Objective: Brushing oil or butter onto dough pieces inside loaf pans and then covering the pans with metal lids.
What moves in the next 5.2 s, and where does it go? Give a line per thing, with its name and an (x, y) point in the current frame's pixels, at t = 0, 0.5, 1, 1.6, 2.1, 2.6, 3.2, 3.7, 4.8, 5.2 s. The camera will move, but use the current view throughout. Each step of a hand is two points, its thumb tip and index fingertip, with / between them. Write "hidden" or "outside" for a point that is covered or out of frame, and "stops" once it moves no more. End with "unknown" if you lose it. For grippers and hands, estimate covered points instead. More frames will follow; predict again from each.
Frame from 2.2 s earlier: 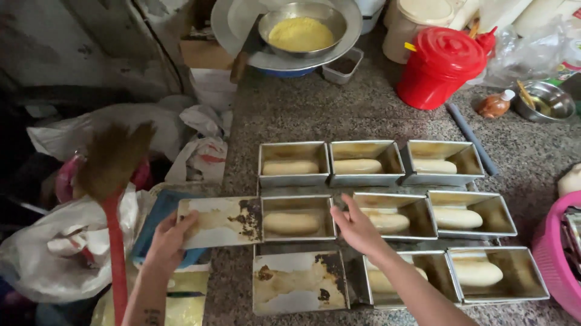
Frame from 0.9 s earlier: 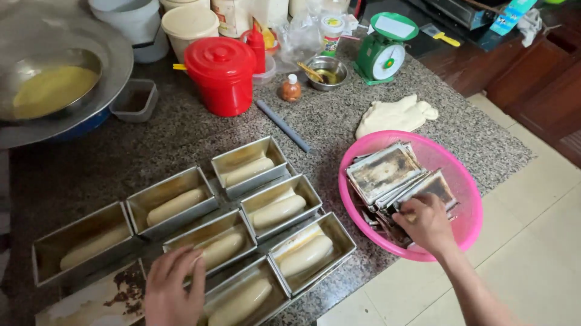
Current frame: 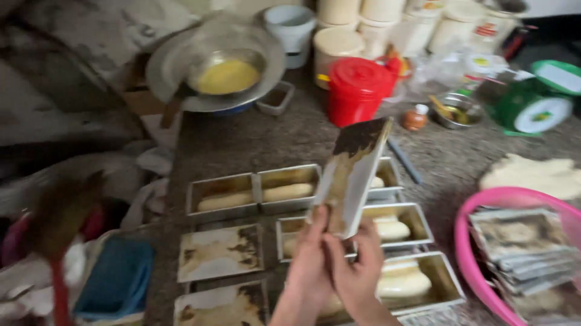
stained metal pan lid: (352, 177) (136, 200) (141, 205) (142, 193) (147, 192) (228, 192) (229, 194) (222, 195) stops
stained metal pan lid: (519, 232) hidden hidden hidden hidden hidden hidden (525, 223) (320, 176) (223, 195)
left hand: (323, 209)/(338, 208) (111, 206)/(115, 205) (137, 194)/(120, 197) (142, 180)/(122, 189) (147, 179)/(127, 186) (217, 185)/(201, 186) (217, 188)/(201, 186) (280, 199)/(282, 189) (304, 188)/(290, 185) (206, 194)/(170, 190)
right hand: (330, 235)/(338, 244) (266, 208)/(255, 163) (243, 175)/(265, 166) (251, 172)/(265, 180) (253, 170)/(267, 181) (259, 172)/(268, 183) (253, 192)/(268, 186) (483, 216)/(483, 208) (429, 164)/(428, 154) (305, 209)/(297, 159)

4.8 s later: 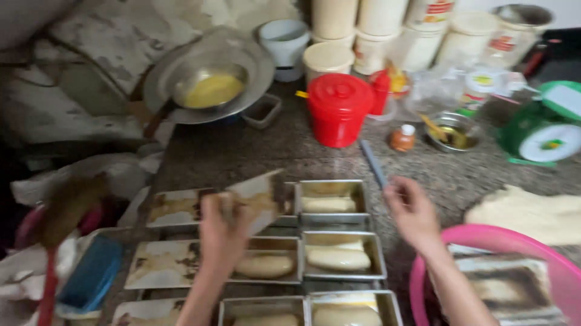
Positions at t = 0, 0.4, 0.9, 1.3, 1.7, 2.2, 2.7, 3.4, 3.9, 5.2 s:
stained metal pan lid: (254, 199) (160, 210) (204, 194) (254, 191) (266, 199) (257, 197) stops
stained metal pan lid: (504, 288) (504, 288) (504, 288) (504, 288) (504, 288) (504, 288) (504, 288) (489, 286) (449, 252) (343, 201)
left hand: (243, 209)/(230, 205) (145, 208)/(119, 200) (198, 187)/(174, 191) (247, 184)/(223, 186) (260, 201)/(243, 207) (250, 217)/(255, 204) (257, 217)/(257, 201) (455, 300)/(454, 299) (406, 262)/(412, 251) (331, 193)/(305, 190)
right hand: (389, 192)/(391, 182) (262, 227)/(263, 176) (263, 225)/(265, 183) (275, 180)/(304, 189) (279, 191)/(301, 196) (273, 190)/(294, 195) (274, 190)/(289, 179) (560, 289)/(566, 277) (531, 220)/(531, 210) (361, 191)/(369, 196)

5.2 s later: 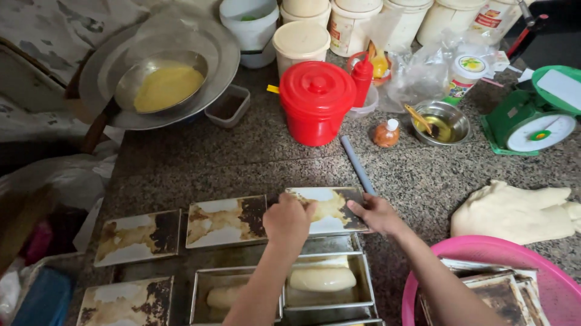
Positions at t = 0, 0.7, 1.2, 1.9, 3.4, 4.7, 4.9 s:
stained metal pan lid: (327, 210) (316, 217) stops
stained metal pan lid: (490, 301) (490, 301) outside outside (239, 282) (228, 289) (228, 289)
left hand: (314, 205)/(284, 201) (417, 314)/(427, 302) outside outside/(60, 325) (228, 308)/(221, 288) outside outside
right hand: (347, 199)/(354, 201) (510, 236)/(507, 225) outside outside/(242, 254) (254, 268)/(270, 251) outside (514, 258)/(508, 239)

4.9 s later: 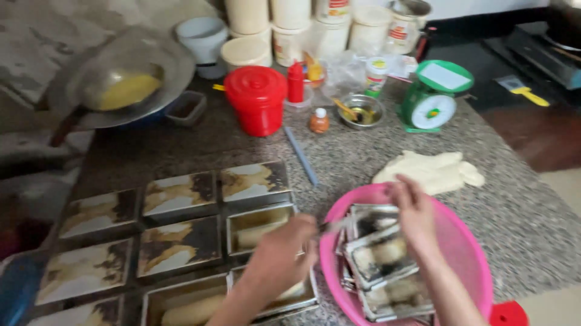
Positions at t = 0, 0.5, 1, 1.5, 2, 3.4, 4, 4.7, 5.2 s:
stained metal pan lid: (329, 228) (170, 244) (193, 242) (272, 224) (264, 223) stops
stained metal pan lid: (381, 255) (381, 255) (381, 255) (381, 255) (381, 255) (296, 251) outside (152, 317) (170, 311)
left hand: (310, 244)/(317, 241) (157, 240)/(137, 247) (177, 234)/(151, 231) (263, 223)/(238, 221) (258, 244)/(259, 230) (290, 276)/(284, 260) outside (154, 304)/(116, 302) (171, 324)/(172, 308)
right hand: (398, 187)/(396, 176) (298, 215)/(298, 211) (306, 213)/(305, 215) (287, 205)/(302, 208) (283, 205)/(295, 201) (409, 206)/(408, 199) outside/(180, 271) (220, 288)/(230, 289) (221, 315)/outside

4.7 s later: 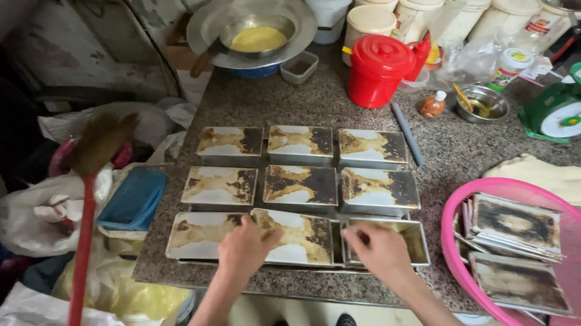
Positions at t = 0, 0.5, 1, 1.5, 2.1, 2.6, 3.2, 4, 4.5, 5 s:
stained metal pan lid: (292, 238) (302, 239) (298, 239) (304, 245) stops
stained metal pan lid: (519, 283) (519, 283) (519, 283) (516, 283) (529, 289) (318, 209) (312, 244) (390, 242) (381, 245) (381, 244)
left hand: (282, 230)/(244, 220) (285, 252)/(287, 240) (285, 257)/(282, 241) (450, 279)/(461, 274) (493, 276)/(507, 275) (321, 220)/(298, 221) (299, 237)/(290, 234) (379, 237)/(354, 256) (357, 267)/(364, 252) (346, 269)/(366, 251)
right hand: (345, 232)/(347, 237) (334, 257)/(331, 273) (330, 264)/(326, 276) (578, 286)/(557, 285) outside (403, 240)/(413, 223) (416, 248)/(413, 231) (422, 237)/(411, 238) (408, 244)/(417, 234) (408, 243)/(419, 236)

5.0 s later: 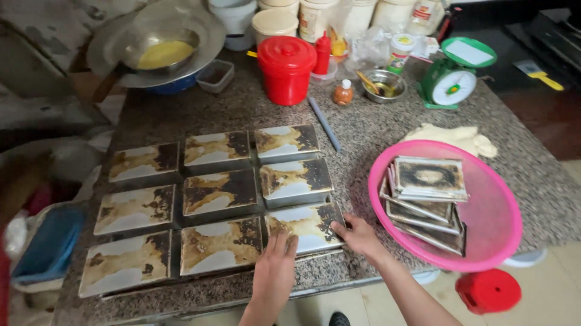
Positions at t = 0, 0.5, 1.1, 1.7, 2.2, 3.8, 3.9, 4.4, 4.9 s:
pink plastic basket: (445, 206) (445, 206) (449, 228) outside outside outside outside hidden hidden
left hand: (278, 260)/(293, 238) (305, 283)/(302, 262) outside unknown
right hand: (331, 222)/(345, 213) (446, 251)/(420, 253) (458, 278)/(450, 276) outside outside outside outside outside unknown

